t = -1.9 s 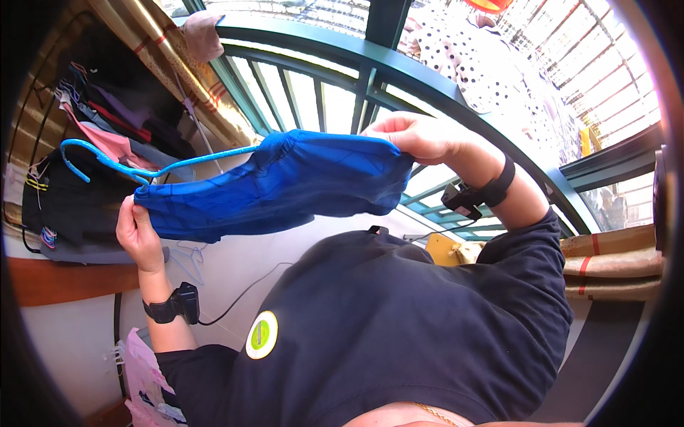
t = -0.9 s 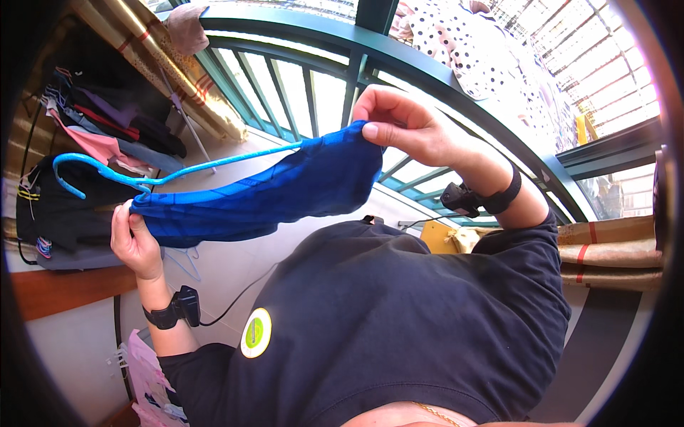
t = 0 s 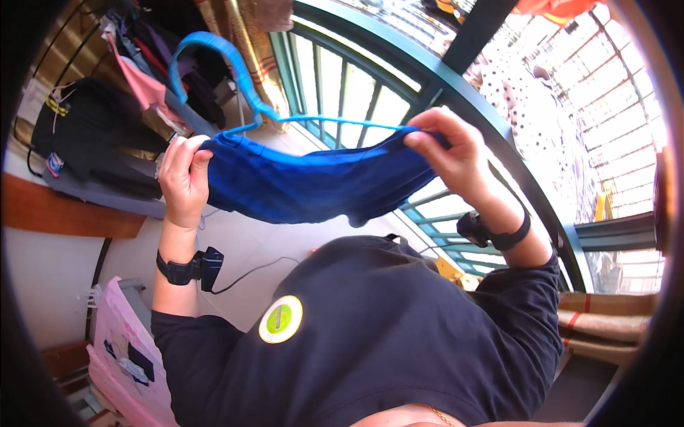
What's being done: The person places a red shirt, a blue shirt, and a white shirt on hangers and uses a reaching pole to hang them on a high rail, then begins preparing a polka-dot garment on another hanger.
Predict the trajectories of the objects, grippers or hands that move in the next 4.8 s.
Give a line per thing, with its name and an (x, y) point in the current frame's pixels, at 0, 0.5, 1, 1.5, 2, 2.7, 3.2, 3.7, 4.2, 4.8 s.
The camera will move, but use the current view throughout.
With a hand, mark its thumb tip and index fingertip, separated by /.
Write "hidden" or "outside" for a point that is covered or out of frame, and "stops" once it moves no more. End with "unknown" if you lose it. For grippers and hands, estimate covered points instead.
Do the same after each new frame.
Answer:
blue shirt: (310, 186) (239, 176) (209, 130) (229, 49) (205, 22) (233, 36) (225, 38) (207, 44) (250, 82) outside
blue hanger: (262, 112) (308, 76) (241, 55) (247, 36) (270, 17) (293, 26) (313, 2) outside outside hidden
metal reaching pole: (234, 89) (234, 89) (234, 89) (234, 89) (234, 89) (242, 86) (260, 63) (305, 116) (319, 116) (329, 34)
left hand: (211, 146)/(205, 140) (150, 153)/(157, 151) (173, 113)/(177, 109) (183, 74)/(181, 78) (189, 45)/(192, 48) (245, 28)/(243, 25) (242, 50)/(249, 45) (279, 83)/(300, 90) (309, 87)/(320, 86) unknown
right hand: (411, 138)/(412, 131) (432, 94)/(430, 91) (353, 70)/(355, 69) (320, 44)/(327, 40) (282, 24)/(286, 23) (286, 38)/(288, 38) (311, 28)/(314, 35) (331, 15)/(330, 21) (364, 33)/(355, 35) (295, 109)/(328, 80)

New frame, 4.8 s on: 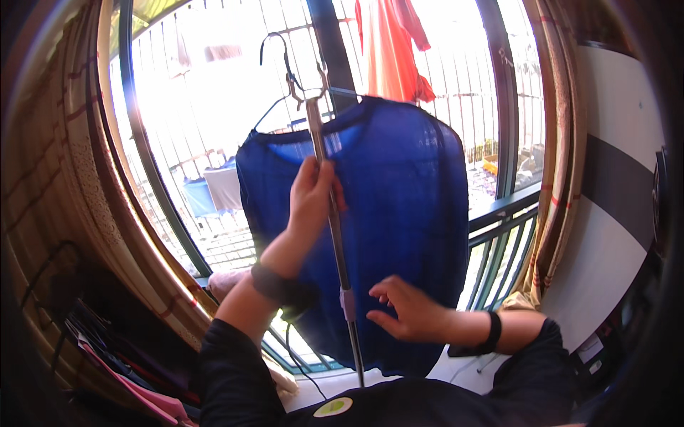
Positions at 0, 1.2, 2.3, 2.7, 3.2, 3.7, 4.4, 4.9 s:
blue shirt: (369, 230) (320, 92) (308, 67) (365, 122) stops
blue hanger: (292, 81) outside hidden hidden hidden hidden hidden hidden
metal reaching pole: (344, 278) (285, 81) (277, 74) (278, 114) (289, 269) (253, 322) (225, 357) (228, 358)
left hand: (330, 162)/(332, 170) (326, 268)/(335, 269) (294, 175)/(303, 189) (308, 273)/(310, 276) (262, 272)/(267, 268) (216, 271)/(221, 267) (201, 323)/(196, 320) (202, 319)/(196, 314)
right hand: (374, 318)/(375, 293) (276, 114)/(287, 129) (283, 118)/(296, 100) (262, 159)/(280, 153) (286, 291)/(287, 272) (289, 350)/(281, 332) (362, 347)/(364, 343) (384, 354)/(385, 350)

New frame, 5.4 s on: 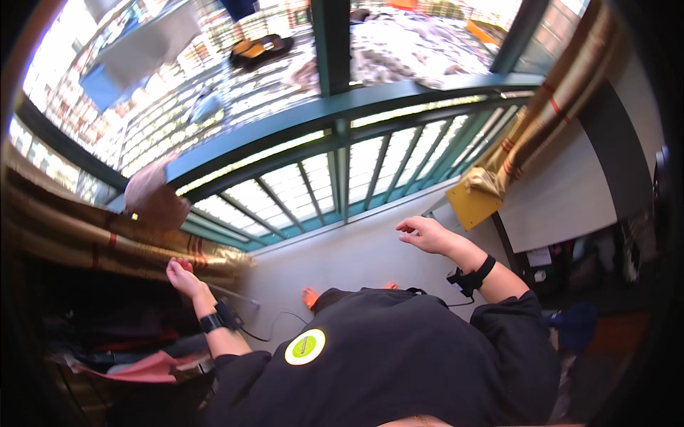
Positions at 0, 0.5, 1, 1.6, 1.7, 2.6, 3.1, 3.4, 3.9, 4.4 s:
white T-shirt: hidden (434, 37) (411, 35) (430, 25) (450, 26) (508, 116) (452, 193) (407, 189) (416, 222) (414, 277)
pink hanger: hidden hidden (467, 31) (467, 31) (467, 31) (455, 28) (449, 27) (462, 13) (508, 1) (560, 88)
left hand: (170, 259)/(173, 257) (402, 88)/(406, 86) (400, 49)/(394, 47) (399, 1)/(400, 3) outside (457, 69)/(399, 45) (399, 161)/(334, 180) (375, 201)/(318, 210) (355, 264)/(321, 247) (333, 304)/(333, 266)
right hand: (402, 239)/(400, 229) (480, 229)/(476, 223) (514, 179)/(509, 175) (509, 109)/(501, 104) (501, 92)/(493, 89) (432, 19)/(431, 21) (438, 44)/(436, 45) (453, 12)/(451, 13) outside (553, 47)/(554, 63)

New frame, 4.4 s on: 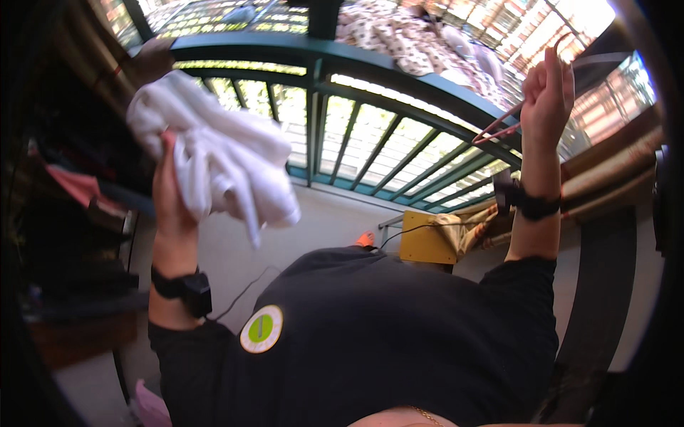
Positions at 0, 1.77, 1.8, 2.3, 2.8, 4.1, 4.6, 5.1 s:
white T-shirt: (219, 155) (156, 227) (153, 229) (199, 274) (202, 286) (186, 272) (160, 282) (143, 310)
pink hanger: (540, 91) (95, 246) (93, 247) (160, 172) (225, 250) (195, 244) (153, 212) (108, 219)
left hand: (163, 135)/(197, 126) (197, 216)/(157, 200) (193, 212)/(150, 199) (171, 231)/(178, 215) (184, 246)/(188, 232) (151, 209)/(140, 184) (110, 230)/(102, 228) (79, 259)/(72, 252)
right hand: (554, 51)/(550, 73) (109, 166)/(125, 163) (106, 165)/(122, 164) (165, 141)/(190, 139) (261, 216)/(249, 220) (201, 210)/(194, 207) (294, 119)/(286, 131) (191, 225)/(206, 227)

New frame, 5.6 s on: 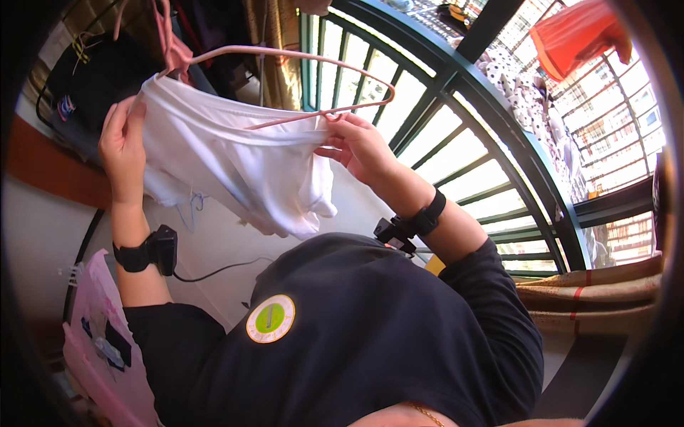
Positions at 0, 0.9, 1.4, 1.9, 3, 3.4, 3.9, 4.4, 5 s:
white T-shirt: (240, 165) (263, 132) (255, 134) (274, 140) (289, 162) (297, 154) (308, 136) (330, 139) (341, 152)
pink hanger: (176, 62) (184, 53) (183, 55) (225, 69) (205, 83) (248, 81) (323, 53) (414, 55) (367, 66)
left hand: (139, 103)/(139, 99) (142, 90)/(143, 84) (138, 86)/(138, 81) (166, 91)/(163, 86) (172, 111)/(172, 108) (210, 108)/(206, 105) (217, 116)/(207, 100) (182, 125)/(182, 126) (260, 99)/(262, 97)
right hand: (328, 117)/(326, 120) (384, 87)/(385, 93) (381, 94)/(384, 99) (378, 98)/(383, 103) (385, 119)/(379, 124) (362, 109)/(367, 101) (415, 86)/(419, 83) (467, 101)/(467, 98) (441, 107)/(445, 105)

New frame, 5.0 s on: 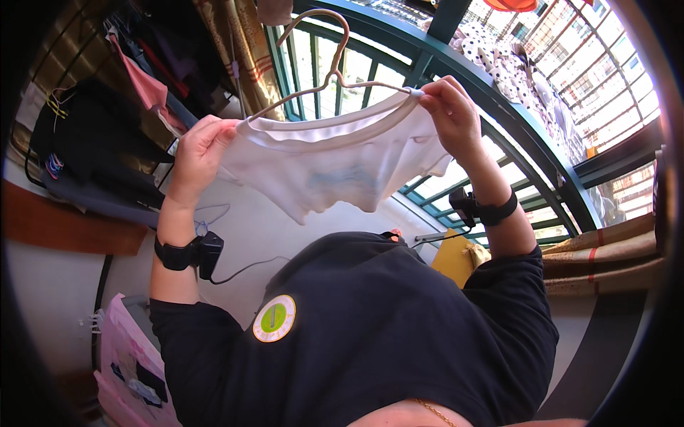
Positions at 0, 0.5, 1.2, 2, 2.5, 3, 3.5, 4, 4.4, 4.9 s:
metal reaching pole: (235, 70) (235, 70) (235, 70) (235, 70) (235, 70) (235, 70) (237, 72) (251, 51) (291, 79) (316, 95)
white T-shirt: (326, 165) (329, 161) (263, 136) (205, 74) (216, 49) (230, 34) (241, 28) (252, 21) (280, 30) (310, 78)
pink hanger: (335, 73) (329, 76) (221, 48) (123, 16) (201, 31) (261, 11) outside outside outside (360, 3)
left hand: (235, 129)/(237, 126) (248, 121)/(245, 116) (170, 97)/(166, 96) (97, 75)/(96, 79) (160, 52)/(158, 50) (216, 23)/(223, 22) (241, 37)/(242, 37) (243, 37)/(250, 36) (286, 62)/(293, 63) (319, 80)/(325, 78)
right hand: (419, 99)/(424, 96) (415, 106)/(419, 104) (366, 102)/(373, 110) (307, 73)/(310, 75) (270, 15)/outside (281, 11)/(279, 6) (280, 3)/(280, 1) outside (341, 13)/(348, 10) (374, 47)/(381, 49)

